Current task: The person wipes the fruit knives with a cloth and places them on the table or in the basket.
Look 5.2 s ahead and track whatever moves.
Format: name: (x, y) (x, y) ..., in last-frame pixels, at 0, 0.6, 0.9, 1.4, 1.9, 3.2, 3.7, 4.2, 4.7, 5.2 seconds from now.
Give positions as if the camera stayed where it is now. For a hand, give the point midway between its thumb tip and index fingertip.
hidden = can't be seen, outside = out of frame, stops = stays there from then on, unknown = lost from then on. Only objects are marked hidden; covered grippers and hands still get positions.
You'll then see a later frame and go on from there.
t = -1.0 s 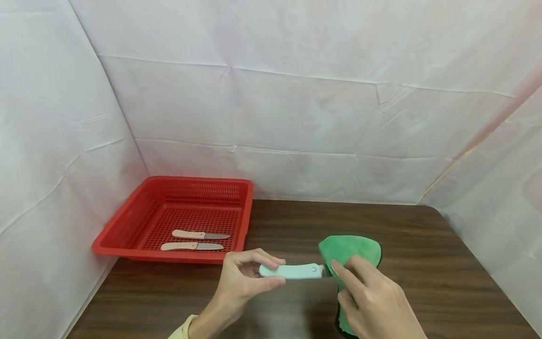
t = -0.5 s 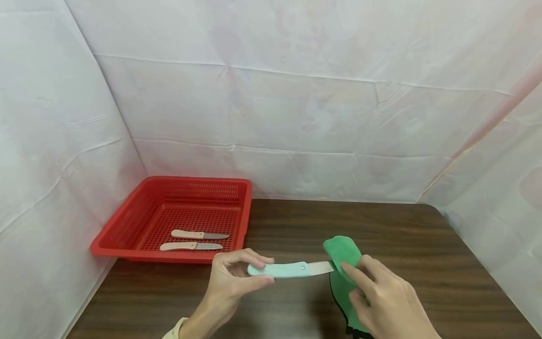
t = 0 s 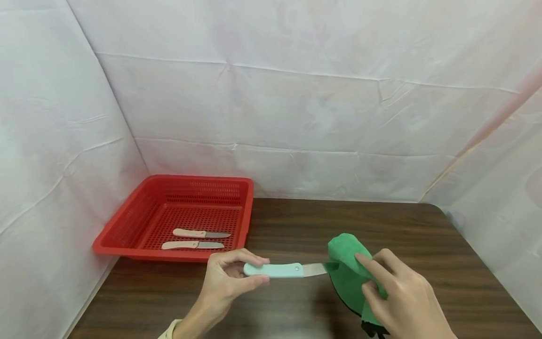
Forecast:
mint-handled fruit knife: (288, 270) (305, 271) (301, 271) (289, 267) (291, 274) (298, 269) (287, 267) (289, 269) (300, 269) (287, 267)
green cloth: (352, 271) (345, 256) (342, 257) (346, 274) (354, 275) (334, 260) (345, 276) (350, 272) (338, 257) (343, 275)
left hand: (264, 276) (282, 278) (277, 278) (262, 269) (262, 264) (275, 274) (261, 275) (264, 277) (275, 276) (261, 276)
right hand: (364, 271) (340, 280) (340, 284) (361, 278) (369, 277) (331, 284) (356, 284) (363, 272) (335, 282) (352, 284)

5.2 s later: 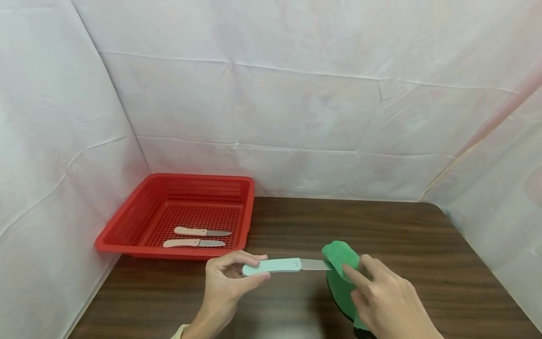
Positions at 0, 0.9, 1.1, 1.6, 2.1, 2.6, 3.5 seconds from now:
mint-handled fruit knife: (288, 265) (291, 268) (300, 268) (298, 268) (285, 268) (287, 268) hidden
green cloth: (343, 272) (349, 268) (339, 267) (335, 261) (344, 274) (350, 270) hidden
left hand: (262, 273) (266, 276) (275, 275) (273, 275) (257, 279) (260, 279) unknown
right hand: (352, 281) (360, 271) (347, 274) (336, 284) (358, 283) (361, 273) unknown

